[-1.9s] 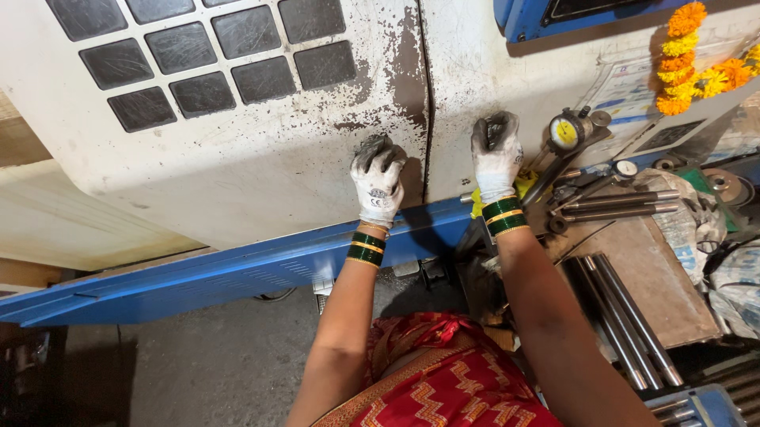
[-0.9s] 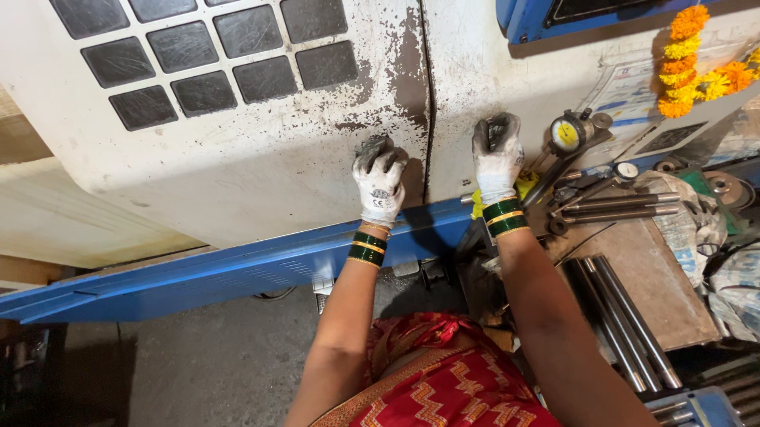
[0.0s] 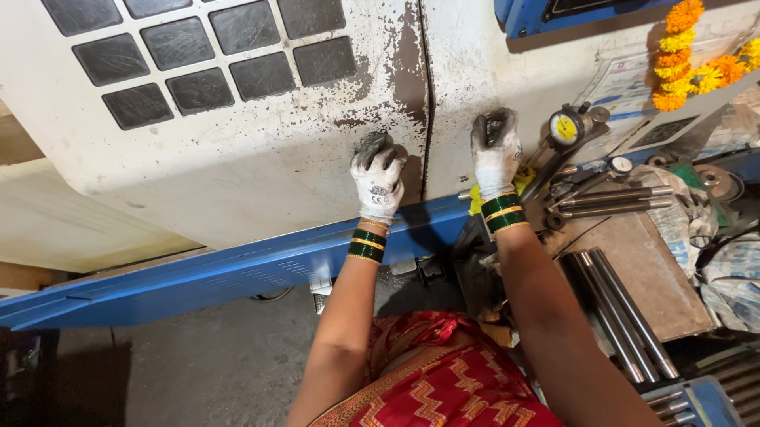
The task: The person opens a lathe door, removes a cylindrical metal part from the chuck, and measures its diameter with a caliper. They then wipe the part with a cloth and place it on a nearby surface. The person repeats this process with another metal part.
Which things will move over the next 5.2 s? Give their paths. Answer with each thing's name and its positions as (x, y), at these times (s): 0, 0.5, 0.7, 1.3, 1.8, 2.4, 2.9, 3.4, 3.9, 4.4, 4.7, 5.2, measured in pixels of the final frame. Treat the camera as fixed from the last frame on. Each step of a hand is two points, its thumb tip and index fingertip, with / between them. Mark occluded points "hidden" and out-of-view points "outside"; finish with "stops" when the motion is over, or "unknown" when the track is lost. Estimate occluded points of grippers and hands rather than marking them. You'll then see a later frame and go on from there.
right hand: (476, 126)/(502, 113) (475, 119)/(492, 114) (476, 119)/(493, 114) (481, 120)/(499, 110) (490, 119)/(505, 115) (483, 124)/(512, 111) stops

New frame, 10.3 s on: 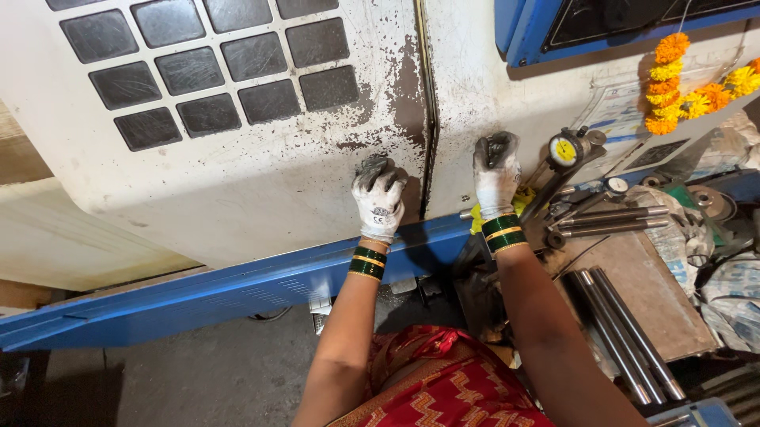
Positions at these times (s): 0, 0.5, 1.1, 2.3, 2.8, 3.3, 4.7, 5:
white sliding lathe door with window grid: (249, 127) (249, 127) (249, 127) (230, 139) (197, 159) (164, 175) (90, 138) (114, 131)
plain white sliding lathe door: (514, 106) (514, 106) (514, 106) (522, 105) (536, 103) (546, 103) hidden hidden
left hand: (397, 186)/(404, 181) (396, 187)/(404, 181) (396, 188)/(403, 182) (373, 186)/(379, 181) (329, 190)/(335, 185) (280, 217)/(281, 199) (226, 288)/(210, 279) (223, 288)/(202, 284)
right hand: (481, 142)/(499, 137) (481, 142)/(498, 138) (479, 142)/(499, 137) (498, 141)/(510, 138) (511, 144)/(523, 135) (529, 149)/(537, 146) (361, 123)/(362, 117) (402, 120)/(405, 116)

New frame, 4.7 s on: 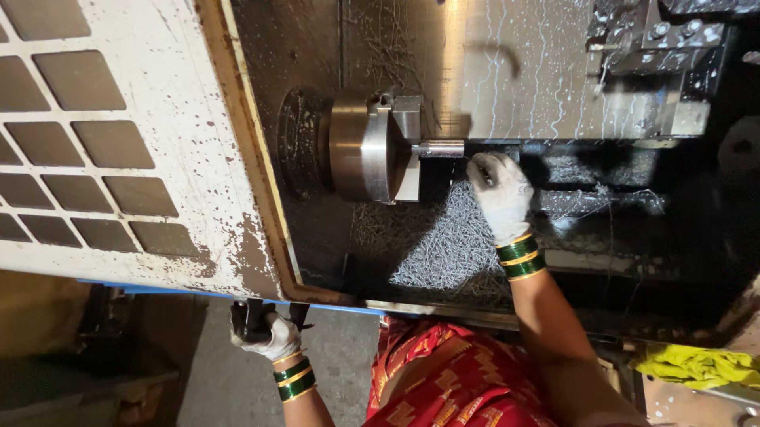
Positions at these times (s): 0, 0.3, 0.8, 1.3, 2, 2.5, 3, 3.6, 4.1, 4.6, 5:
white sliding lathe door with window grid: (119, 178) (162, 177) stops
hollow machined steel shaft: (441, 148) (441, 148) (441, 148) (441, 148) (449, 144) (468, 141) (508, 138) (508, 180) (477, 250) (479, 269) (489, 267)
left hand: (267, 315)/(252, 303) (263, 315)/(242, 309) (260, 320)/(227, 321) (259, 316)/(227, 315) (263, 313)/(232, 315) (264, 318)/(232, 316) (258, 311)/(241, 307) (253, 298)/(217, 313) (253, 303)/(217, 308) (266, 311)/(229, 297) (268, 308)/(233, 299)
right hand: (473, 168)/(477, 161) (530, 167)/(536, 163) (462, 165)/(469, 148) (482, 155)/(496, 137) (469, 151)/(464, 140) (489, 149)/(483, 134) (559, 147)/(552, 127) (487, 187)/(507, 180) (459, 251)/(467, 231) (462, 267)/(475, 251) (472, 269)/(487, 257)

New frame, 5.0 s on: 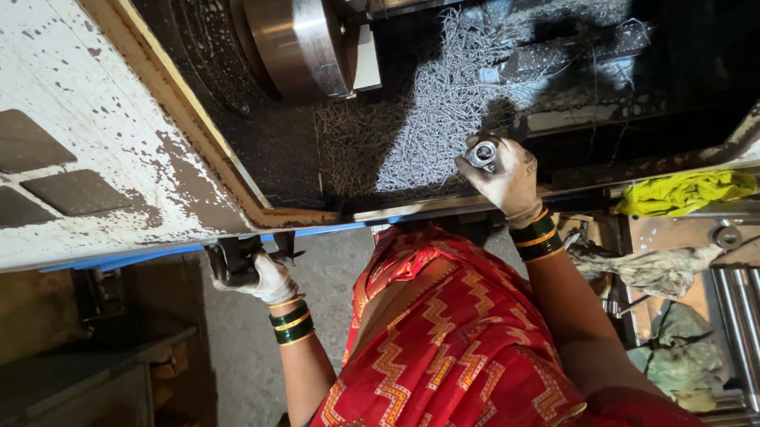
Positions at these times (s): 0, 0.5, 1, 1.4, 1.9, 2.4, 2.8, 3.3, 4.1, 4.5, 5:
hollow machined steel shaft: (483, 152) (473, 199) (515, 118) (484, 149) (495, 149) (461, 162) (454, 173) (457, 171) (455, 176) stops
left hand: (256, 254)/(215, 254) (259, 250)/(220, 248) (260, 247)/(225, 246) (259, 256)/(217, 248) (270, 263)/(234, 277) (412, 222)/(402, 190) (417, 218)/(412, 198) (407, 230)/(410, 200) (391, 209)/(396, 181) (414, 212)/(420, 196) (408, 201)/(418, 184)
right hand: (459, 162)/(472, 146) (454, 206)/(462, 184) (565, 101)/(540, 116) (515, 136)/(511, 126) (564, 114)/(537, 108) (446, 162)/(459, 141) (449, 180)/(442, 161) (445, 192)/(433, 167) (439, 196)/(435, 171) stops

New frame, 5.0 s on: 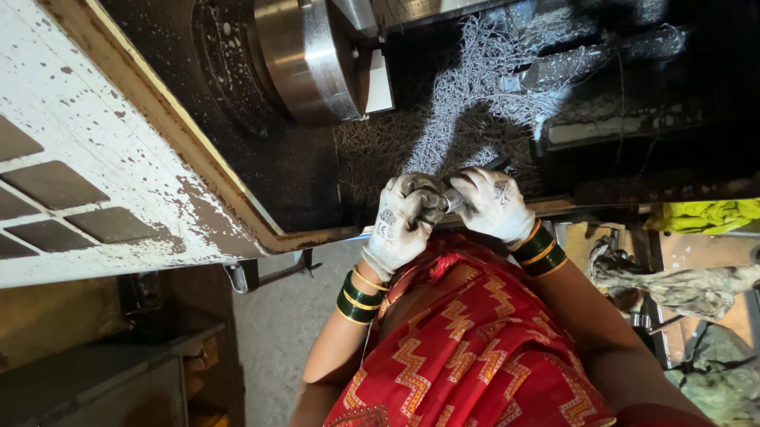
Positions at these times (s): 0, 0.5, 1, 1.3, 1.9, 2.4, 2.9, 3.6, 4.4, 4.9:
hollow machined steel shaft: (470, 186) (466, 183) (493, 162) (506, 160) (507, 174) (514, 185) (582, 274) outside (714, 311) (696, 296)
thin curly metal shaving: hidden (426, 191) (399, 175) (381, 184) hidden hidden hidden hidden hidden hidden
left hand: (425, 218)/(435, 201) (397, 202)/(396, 171) (350, 200)/(339, 188) (332, 217)/(319, 210) (424, 220)/(412, 180) (421, 219)/(420, 199) (454, 245)/(457, 227) (560, 303)/(588, 296) (633, 334)/(659, 317) (619, 329)/(626, 304)
right hand: (458, 204)/(453, 179) (463, 193)/(462, 169) (484, 172)/(492, 150) (493, 165)/(504, 148) (492, 192)/(501, 159) (491, 191)/(500, 173) (552, 264)/(578, 246) outside (679, 282)/(696, 275) (656, 264)/(677, 255)

